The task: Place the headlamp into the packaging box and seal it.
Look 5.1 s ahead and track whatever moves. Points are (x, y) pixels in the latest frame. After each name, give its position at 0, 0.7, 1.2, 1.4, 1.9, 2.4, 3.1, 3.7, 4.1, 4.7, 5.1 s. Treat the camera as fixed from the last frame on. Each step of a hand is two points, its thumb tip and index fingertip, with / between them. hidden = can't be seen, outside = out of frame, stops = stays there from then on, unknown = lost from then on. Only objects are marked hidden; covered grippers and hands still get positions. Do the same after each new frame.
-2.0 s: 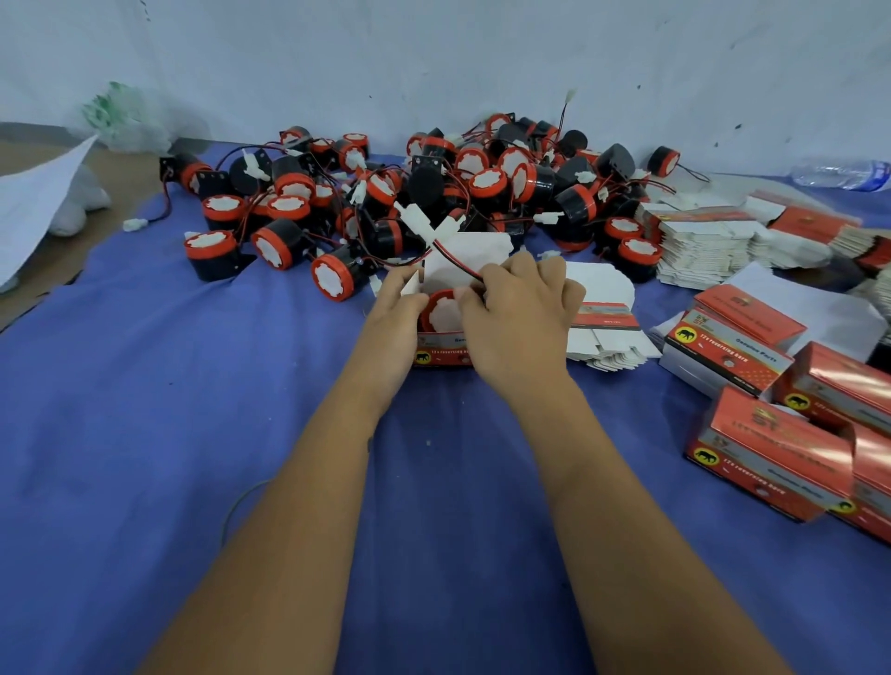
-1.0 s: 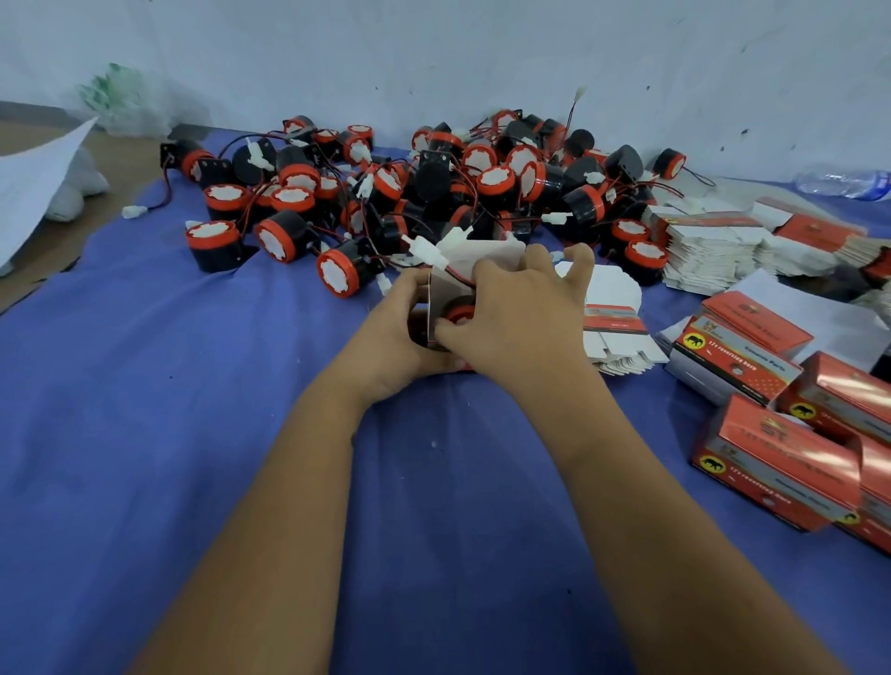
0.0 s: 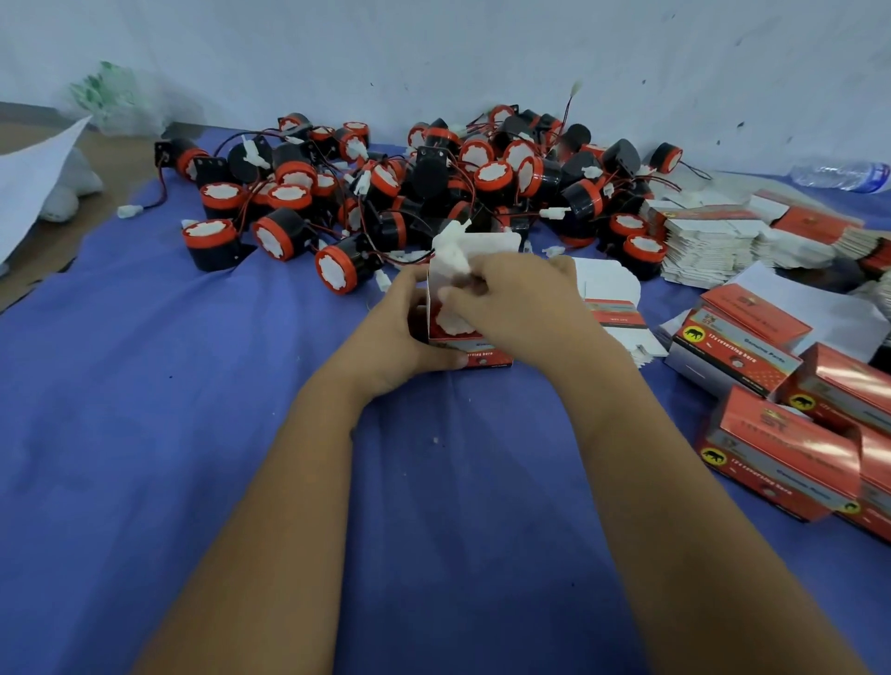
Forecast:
left hand: (466, 361)/(450, 277) (466, 310)/(459, 261) (468, 310)/(390, 221) (468, 310)/(401, 225) (466, 317)/(465, 257) (465, 315)/(460, 272) (436, 299)/(450, 266) (430, 314)/(464, 308) (449, 320)/(463, 303) (445, 333)/(454, 292) (439, 324)/(464, 294)
right hand: (444, 276)/(466, 309) (461, 233)/(466, 190) (511, 292)/(496, 281) (490, 326)/(477, 316) (489, 285)/(486, 276) (492, 315)/(483, 303) (505, 300)/(492, 261) (521, 335)/(484, 311) (480, 346)/(473, 318) (476, 338)/(476, 304) (478, 327)/(473, 304)

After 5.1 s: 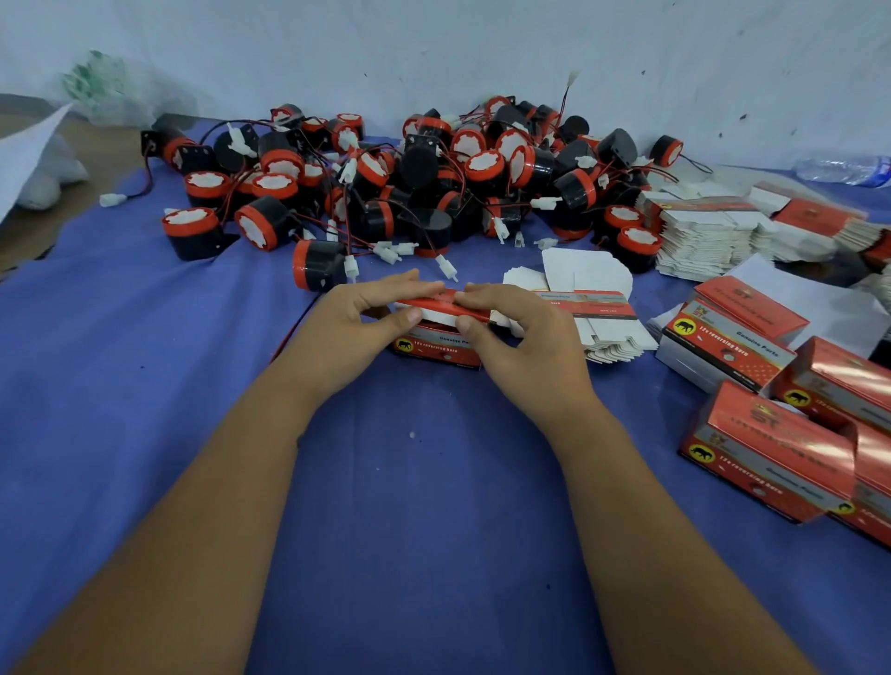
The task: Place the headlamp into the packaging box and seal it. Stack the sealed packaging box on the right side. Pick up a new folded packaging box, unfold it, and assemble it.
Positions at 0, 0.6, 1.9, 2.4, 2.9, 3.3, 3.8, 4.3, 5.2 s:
red printed packaging box: (441, 328) (443, 311) (445, 300) (606, 293) (793, 285) stops
red printed packaging box: (576, 303) (576, 303) (576, 303) (576, 303) (576, 303) (536, 294) (529, 297) (617, 186) (402, 274)
left hand: (420, 313)/(445, 281) (425, 325)/(437, 261) (404, 302)/(431, 271) (453, 318)/(462, 271) (460, 339)/(467, 313) (447, 335)/(467, 314) (453, 327)/(470, 318) (502, 354)/(512, 320) (355, 232)/(374, 218)
right hand: (460, 317)/(456, 293) (461, 328)/(467, 307) (438, 328)/(437, 272) unknown

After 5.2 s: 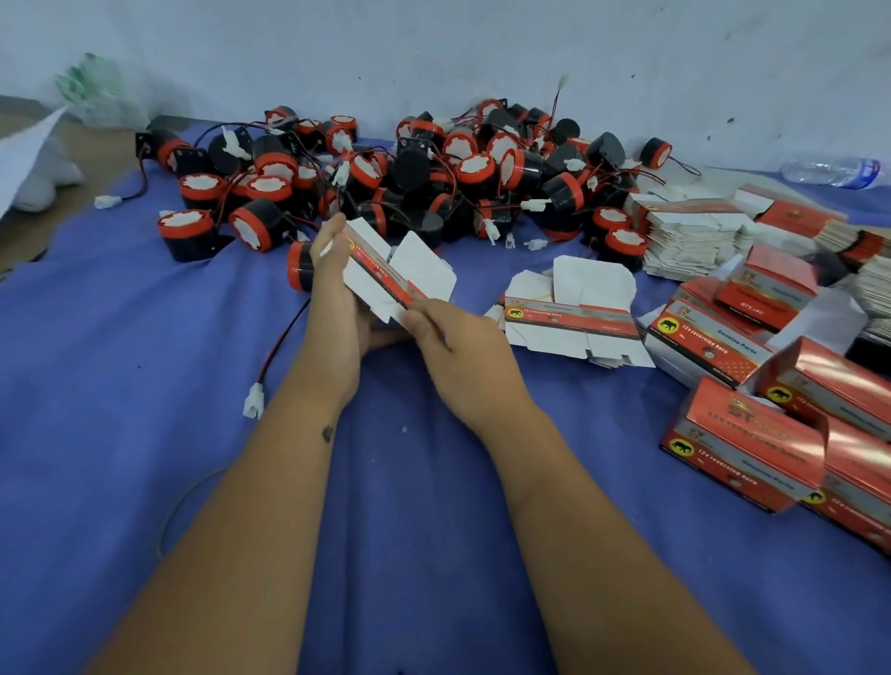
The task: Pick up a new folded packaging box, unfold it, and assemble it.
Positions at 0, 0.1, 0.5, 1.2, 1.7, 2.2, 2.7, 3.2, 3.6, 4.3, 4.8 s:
red printed packaging box: (391, 276) (402, 273) (425, 267) (483, 291) (441, 289) (443, 297) (441, 302) (438, 308) (447, 307) (443, 299) (428, 305)
left hand: (346, 234)/(366, 221) (351, 226)/(378, 218) (408, 253)/(408, 239) (469, 311)/(451, 234) (424, 274)/(429, 229) (407, 239)/(414, 241) (413, 272)/(420, 236) (413, 273)/(434, 257) (425, 288)/(432, 238) (408, 258)/(430, 250) (424, 302)/(382, 239)
right hand: (408, 306)/(402, 316) (446, 289)/(434, 293) (456, 312)/(446, 279) (544, 283)/(550, 255) (461, 264)/(470, 246) (472, 289)/(462, 253) (467, 260)/(456, 239) (454, 299)/(446, 266) (458, 304)/(461, 265) (467, 279)/(469, 271) (463, 308)/(446, 283)

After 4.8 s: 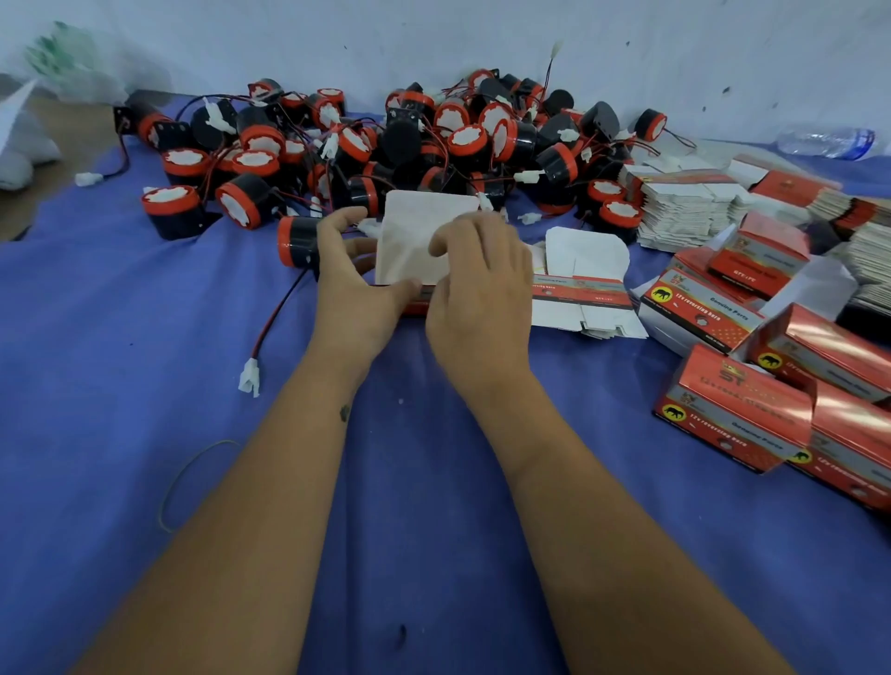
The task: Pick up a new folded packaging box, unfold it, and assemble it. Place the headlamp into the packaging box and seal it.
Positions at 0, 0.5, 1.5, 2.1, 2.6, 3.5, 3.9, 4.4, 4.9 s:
red printed packaging box: (422, 276) (445, 273) (393, 257) (404, 255) (418, 247) (435, 279) (432, 281) (429, 301) (426, 298)
black and red wired headlamp: (299, 242) (299, 242) (315, 173) (493, 244) (513, 236) (434, 250) (422, 271) (411, 284) (410, 283)
left hand: (418, 275)/(374, 211) (305, 242)/(306, 219) (321, 220)/(292, 151) (385, 250)/(345, 197) (409, 264)/(335, 196) (428, 304)/(421, 244) (419, 299)/(413, 244) (419, 312)/(419, 254) (421, 308)/(420, 256)
right hand: (457, 278)/(439, 253) (389, 309)/(416, 321) (389, 265)/(402, 215) (450, 226)/(517, 232) (478, 245)/(535, 202) (419, 269)/(440, 217) (423, 266)/(430, 279) (531, 216)/(566, 198) (441, 282)/(436, 270)

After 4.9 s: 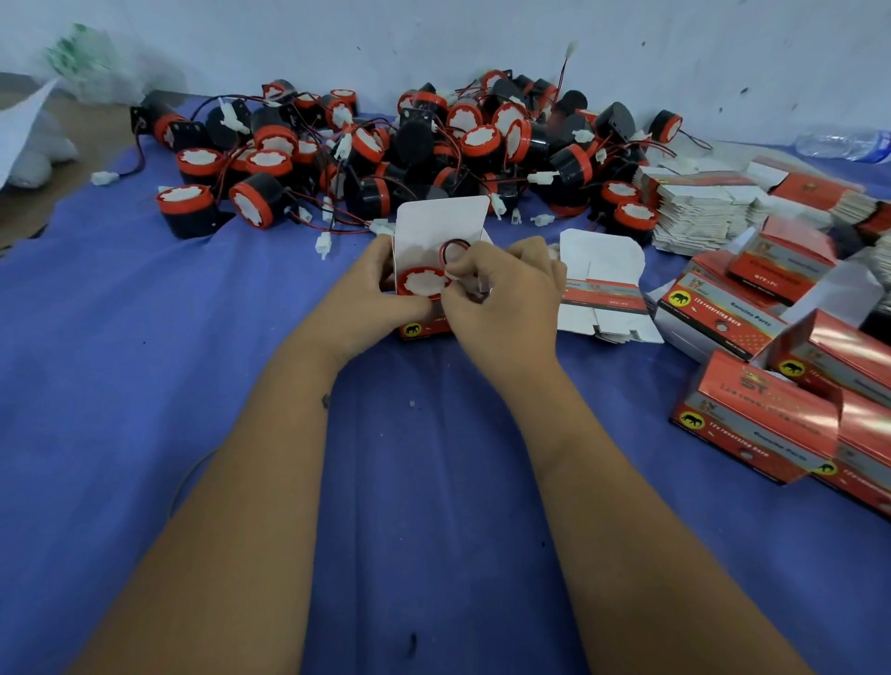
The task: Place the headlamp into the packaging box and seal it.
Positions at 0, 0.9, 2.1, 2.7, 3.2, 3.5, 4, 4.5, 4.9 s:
left hand: (434, 310)/(432, 257) (432, 318)/(443, 256) (448, 252)/(431, 244) (465, 252)/(440, 242) (455, 260)/(439, 240) (399, 236)/(431, 241) (404, 246)/(421, 227) (426, 267)/(433, 258) (418, 279)/(436, 263)
right hand: (454, 284)/(449, 271) (452, 265)/(448, 257) (472, 275)/(471, 274) (477, 260)/(480, 224) (473, 262)/(467, 247) (467, 274)/(456, 266) (468, 275)/(518, 178) (473, 279)/(460, 258) (487, 283)/(460, 282)

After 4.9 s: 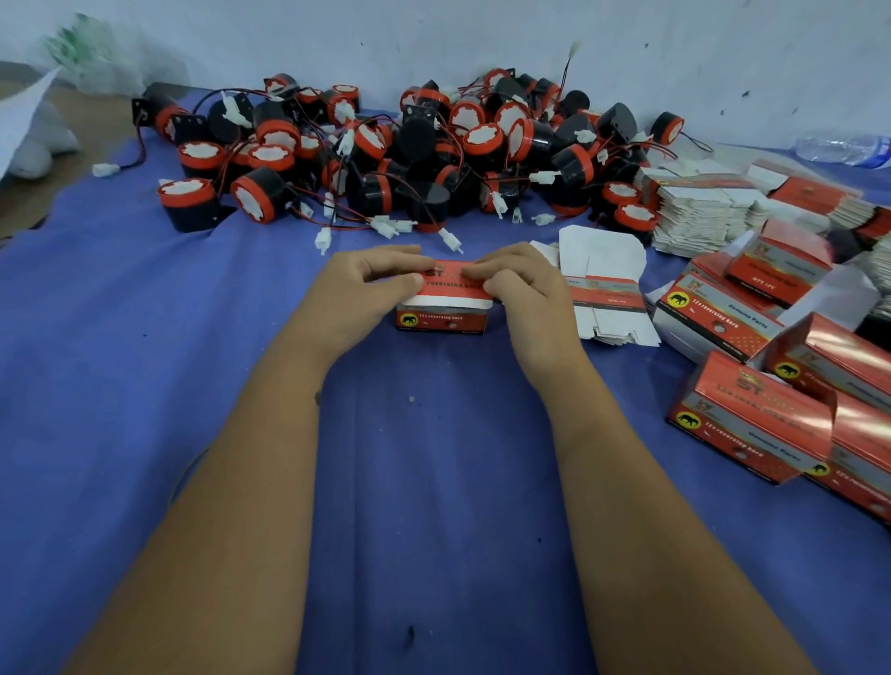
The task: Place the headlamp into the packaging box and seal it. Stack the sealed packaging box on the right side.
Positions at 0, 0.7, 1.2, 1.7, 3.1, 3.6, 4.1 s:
red printed packaging box: (444, 296) (439, 292) (436, 290) (438, 289) hidden (712, 233) (712, 233)
stack of flat folded boxes: (599, 308) (599, 308) (599, 308) (599, 308) (599, 308) (584, 287) (548, 255)
flat red and white packaging box: (590, 291) (590, 291) (590, 291) (590, 291) (590, 291) (579, 276) (546, 231)
left hand: (419, 276)/(437, 261) (428, 279)/(441, 248) (418, 276)/(445, 249) (420, 305)/(439, 255) (486, 313)/(516, 294) (484, 315)/(511, 297) (491, 298)/(477, 251)
right hand: (487, 281)/(461, 279) (448, 285)/(454, 256) (458, 281)/(449, 261) (461, 302)/(453, 271) unknown

